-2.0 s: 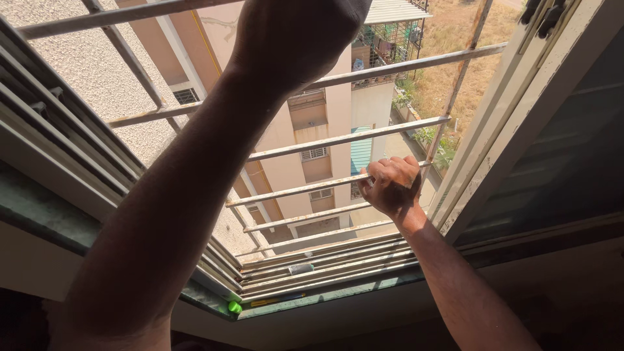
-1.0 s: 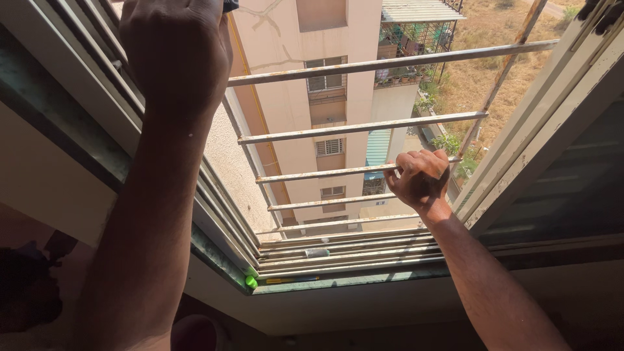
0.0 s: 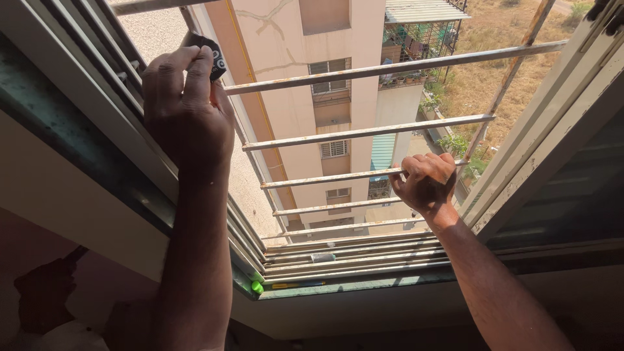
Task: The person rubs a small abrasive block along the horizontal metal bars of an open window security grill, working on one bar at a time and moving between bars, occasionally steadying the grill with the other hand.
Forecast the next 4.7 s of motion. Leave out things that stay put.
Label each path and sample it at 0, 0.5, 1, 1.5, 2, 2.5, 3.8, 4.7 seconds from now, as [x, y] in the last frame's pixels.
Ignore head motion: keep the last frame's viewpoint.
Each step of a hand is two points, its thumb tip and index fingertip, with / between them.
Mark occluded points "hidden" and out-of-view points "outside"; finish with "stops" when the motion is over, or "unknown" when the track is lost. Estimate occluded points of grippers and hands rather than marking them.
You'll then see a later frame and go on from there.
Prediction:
small folded dark sandpaper piece with white print: [208, 56] [243, 86] [273, 144] [339, 137] [439, 120] [403, 152] [320, 183] [314, 179]
left hand: [210, 76]/[207, 59] [249, 100]/[246, 87] [272, 152]/[272, 141] [339, 146]/[343, 134] [445, 140]/[444, 134] [397, 169]/[404, 155] [311, 192]/[307, 174] [315, 187]/[307, 178]
right hand: [396, 168]/[409, 178] [394, 167]/[408, 177] [393, 167]/[407, 179] [395, 166]/[408, 179] [392, 162]/[407, 145] [395, 166]/[407, 173] [326, 194]/[321, 186] [325, 191]/[320, 181]

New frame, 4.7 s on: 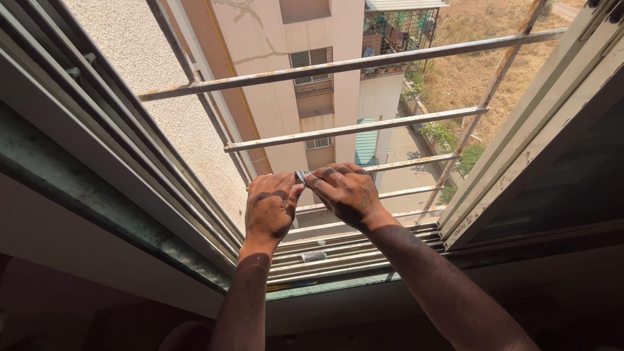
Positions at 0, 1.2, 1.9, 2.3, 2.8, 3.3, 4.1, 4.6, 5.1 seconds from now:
small folded dark sandpaper piece with white print: [302, 177] [345, 173] [402, 166] [298, 182] [307, 181] [414, 164] [349, 203] [370, 199] [390, 195]
left hand: [303, 186]/[295, 176] [317, 222]/[305, 203] [322, 231]/[308, 202] [322, 233]/[307, 204] [322, 233]/[307, 203] [322, 233]/[306, 203] [318, 234]/[302, 200] [304, 234]/[301, 199] [307, 236]/[306, 202]
right hand: [314, 189]/[308, 179] [362, 180]/[348, 168] [405, 173]/[404, 155] [313, 188]/[301, 170] [319, 188]/[312, 174] [418, 167]/[417, 158] [358, 207]/[350, 196] [312, 216]/[307, 206] [396, 199]/[393, 188]

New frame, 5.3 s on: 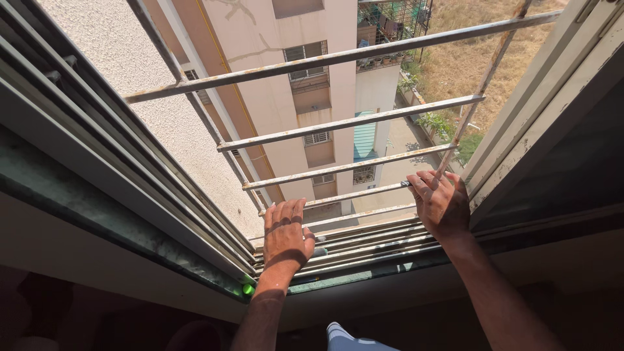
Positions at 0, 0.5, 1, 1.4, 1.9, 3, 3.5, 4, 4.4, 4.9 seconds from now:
small folded dark sandpaper piece with white print: [407, 183] [406, 185] [386, 210] [320, 223] [317, 224] [310, 224] [362, 213] [330, 219] [349, 216] [373, 212]
right hand: [411, 188]/[409, 177] [409, 191]/[407, 181] [392, 212]/[389, 203] [325, 226]/[322, 219] [323, 226]/[318, 220] [317, 227]/[311, 220] [369, 217]/[363, 208] [337, 223]/[332, 214] [310, 229]/[306, 222] [379, 216]/[374, 207]

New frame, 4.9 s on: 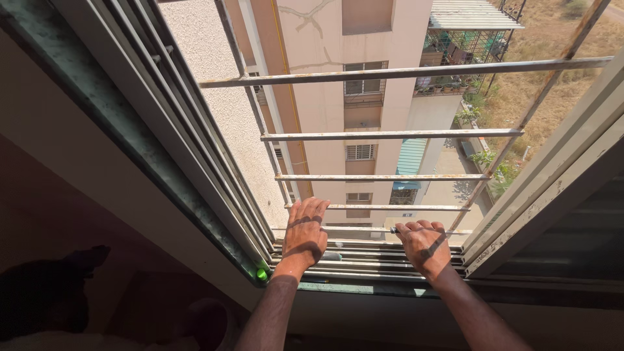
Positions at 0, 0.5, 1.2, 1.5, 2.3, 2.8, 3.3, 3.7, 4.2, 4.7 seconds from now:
small folded dark sandpaper piece with white print: [395, 230] [370, 231] [343, 230] [375, 231] [369, 229] [387, 229] [347, 227] [362, 228] [417, 229] [397, 210]
left hand: [320, 230]/[327, 201] [325, 235]/[326, 201] [327, 238]/[328, 203] stops
right hand: [400, 235]/[397, 225] [376, 236]/[371, 227] [347, 235]/[344, 227] [380, 236]/[377, 227] [368, 234]/[370, 224] [398, 239]/[388, 224] [350, 236]/[347, 223] [365, 240]/[357, 223] [421, 237]/[416, 222] [403, 222]/[400, 210]

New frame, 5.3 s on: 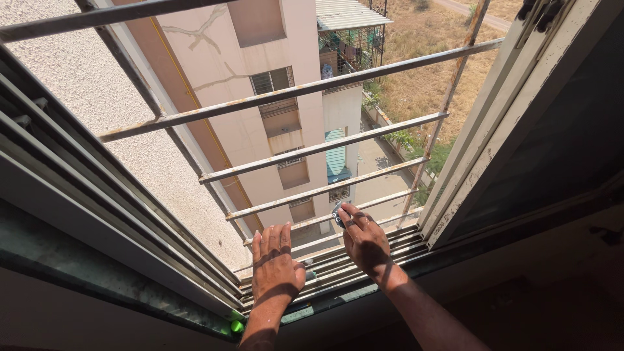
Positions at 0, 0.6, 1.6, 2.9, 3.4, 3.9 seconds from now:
small folded dark sandpaper piece with white print: [339, 215] [318, 226] [355, 202] [265, 222] [275, 196] [322, 185]
left hand: [294, 266]/[286, 223] [322, 236]/[315, 211] [353, 213]/[358, 202] [262, 236]/[268, 224] [268, 215]/[279, 195] [314, 197]/[324, 180]
right hand: [348, 227]/[340, 210] [323, 244]/[319, 219] [378, 213]/[369, 187] [374, 211]/[363, 196] [364, 211]/[363, 199] [362, 210]/[359, 199]

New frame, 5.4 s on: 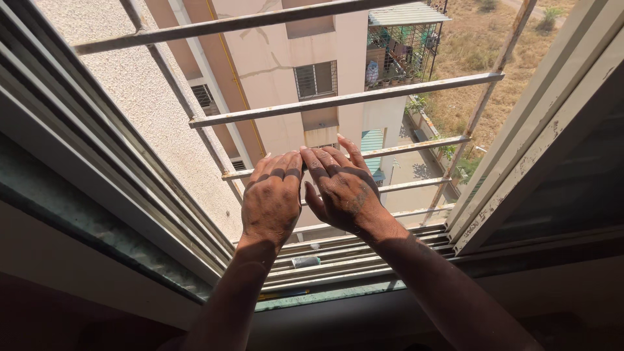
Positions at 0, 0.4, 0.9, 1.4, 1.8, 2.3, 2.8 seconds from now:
small folded dark sandpaper piece with white print: hidden [397, 154] [338, 165] [304, 167] [301, 161] [306, 158] [313, 162]
left hand: [299, 175]/[296, 154] [389, 163]/[390, 149] [339, 173]/[332, 162] [304, 168]/[295, 148] [298, 169]/[290, 142] [299, 167]/[298, 162] [318, 170]/[301, 170]
right hand: [310, 184]/[306, 148] [389, 174]/[394, 123] [342, 181]/[339, 152] [309, 183]/[310, 151] [307, 169]/[310, 154] [307, 158]/[315, 155] [318, 156]/[331, 156]

